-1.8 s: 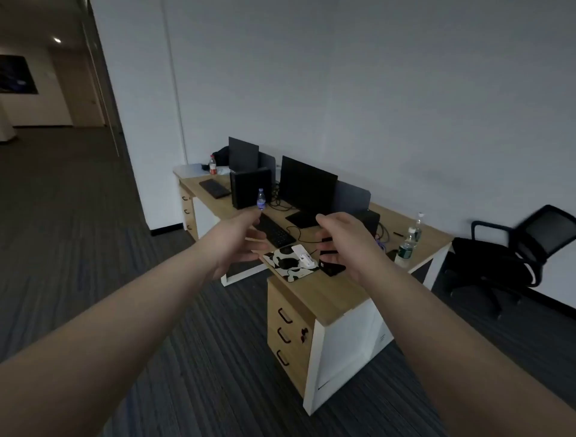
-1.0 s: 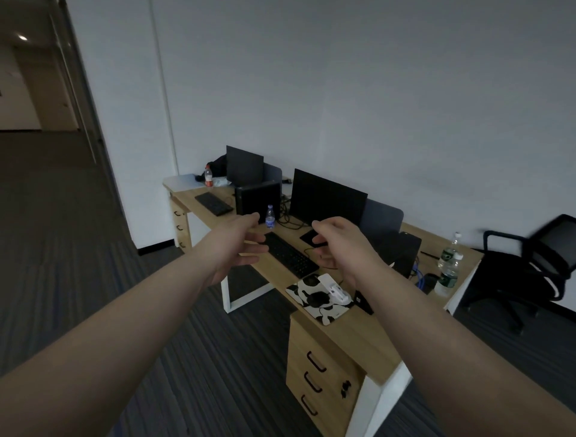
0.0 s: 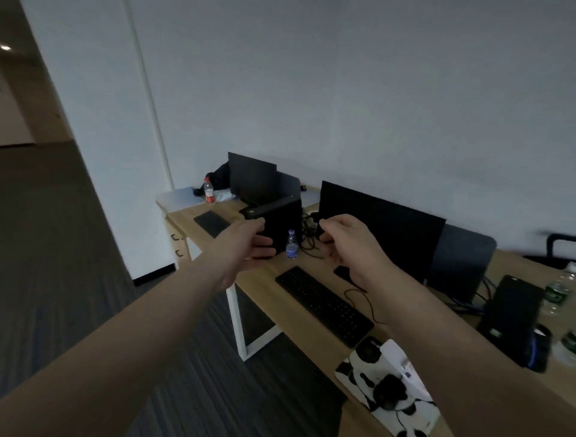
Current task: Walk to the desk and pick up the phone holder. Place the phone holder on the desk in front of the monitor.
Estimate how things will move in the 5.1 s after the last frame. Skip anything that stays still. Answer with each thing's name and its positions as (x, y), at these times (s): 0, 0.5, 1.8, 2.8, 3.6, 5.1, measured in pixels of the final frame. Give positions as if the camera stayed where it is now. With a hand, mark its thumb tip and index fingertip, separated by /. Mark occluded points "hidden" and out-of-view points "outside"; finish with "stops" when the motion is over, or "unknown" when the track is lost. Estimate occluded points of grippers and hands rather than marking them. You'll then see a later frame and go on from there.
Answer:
white folding phone holder: (405, 368) (405, 368) (405, 368) (405, 368) (404, 364) (383, 275)
left hand: (266, 220)/(267, 227) (336, 206)/(342, 216) (402, 192)/(404, 201) (382, 313)/(383, 316) (390, 341)/(388, 343) (371, 264)/(373, 262)
right hand: (323, 222)/(319, 225) (395, 227)/(396, 231) (441, 210)/(443, 213) (421, 346)/(420, 345) (416, 376)/(419, 365) (397, 285)/(395, 279)

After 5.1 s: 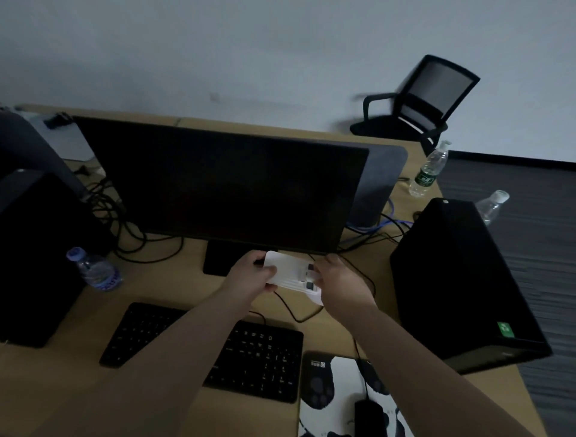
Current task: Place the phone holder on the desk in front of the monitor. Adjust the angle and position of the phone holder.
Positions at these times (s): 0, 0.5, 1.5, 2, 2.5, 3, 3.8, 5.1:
white folding phone holder: (297, 274) (285, 273) (288, 283) (293, 284) (294, 285) (292, 284) (282, 283) (298, 278)
left hand: (273, 268)/(270, 255) (267, 269)/(263, 259) (271, 281)/(268, 272) (231, 247)/(235, 258) (242, 255)/(250, 267) (264, 277)/(261, 270) (251, 278)/(255, 271) (293, 274)/(303, 246)
right hand: (326, 283)/(316, 272) (316, 284)/(305, 271) (312, 289)/(303, 281) (317, 286)/(326, 269) (312, 301)/(317, 283) (302, 302)/(303, 282) (300, 297)/(303, 278) (299, 299)/(302, 283)

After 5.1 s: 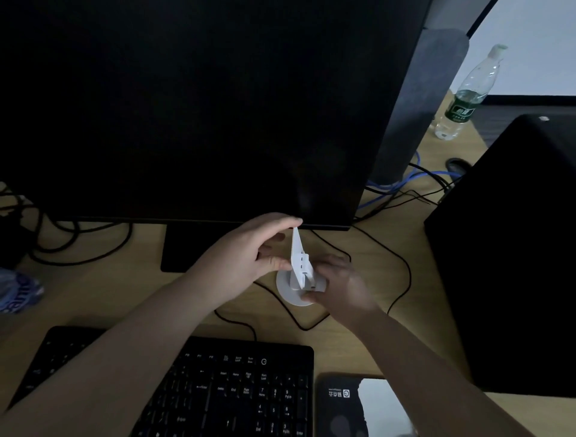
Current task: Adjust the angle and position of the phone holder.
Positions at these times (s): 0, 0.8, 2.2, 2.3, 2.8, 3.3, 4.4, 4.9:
left hand: (291, 265)/(303, 220) (313, 270)/(314, 220) (326, 263)/(321, 221) (315, 250)/(308, 231) (288, 240)/(284, 245) (290, 243)/(288, 256) (288, 238)/(293, 252) (289, 239)/(293, 248)
right hand: (303, 296)/(305, 272) (305, 302)/(309, 275) (338, 303)/(344, 283) (335, 303)/(338, 286) (327, 257)/(322, 248) (325, 252)/(314, 262) (323, 251)/(310, 264) (310, 273)/(310, 268)

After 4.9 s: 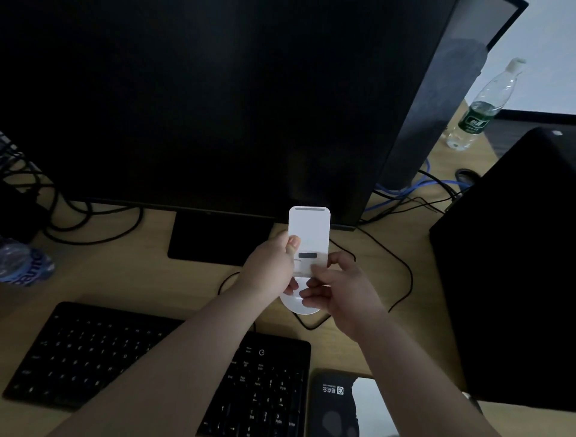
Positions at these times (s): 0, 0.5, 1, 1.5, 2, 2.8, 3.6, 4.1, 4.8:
white folding phone holder: (308, 259) (307, 259) (311, 258) (313, 260) (312, 261) (313, 261) (316, 261) (316, 253) (318, 253)
left hand: (294, 234)/(298, 244) (297, 237)/(301, 262) (303, 237)/(306, 255) (304, 270)/(310, 266) (301, 238)/(303, 240) (303, 238)/(302, 250) (302, 242)/(303, 255) (301, 235)/(301, 250) (304, 231)/(305, 240)
right hand: (313, 270)/(313, 265) (316, 257)/(315, 264) (320, 274)/(313, 267) (329, 258)/(325, 272) (329, 254)/(323, 262) (329, 263)/(322, 273) (335, 259)/(325, 262) (334, 253)/(325, 256) (335, 249)/(325, 253)

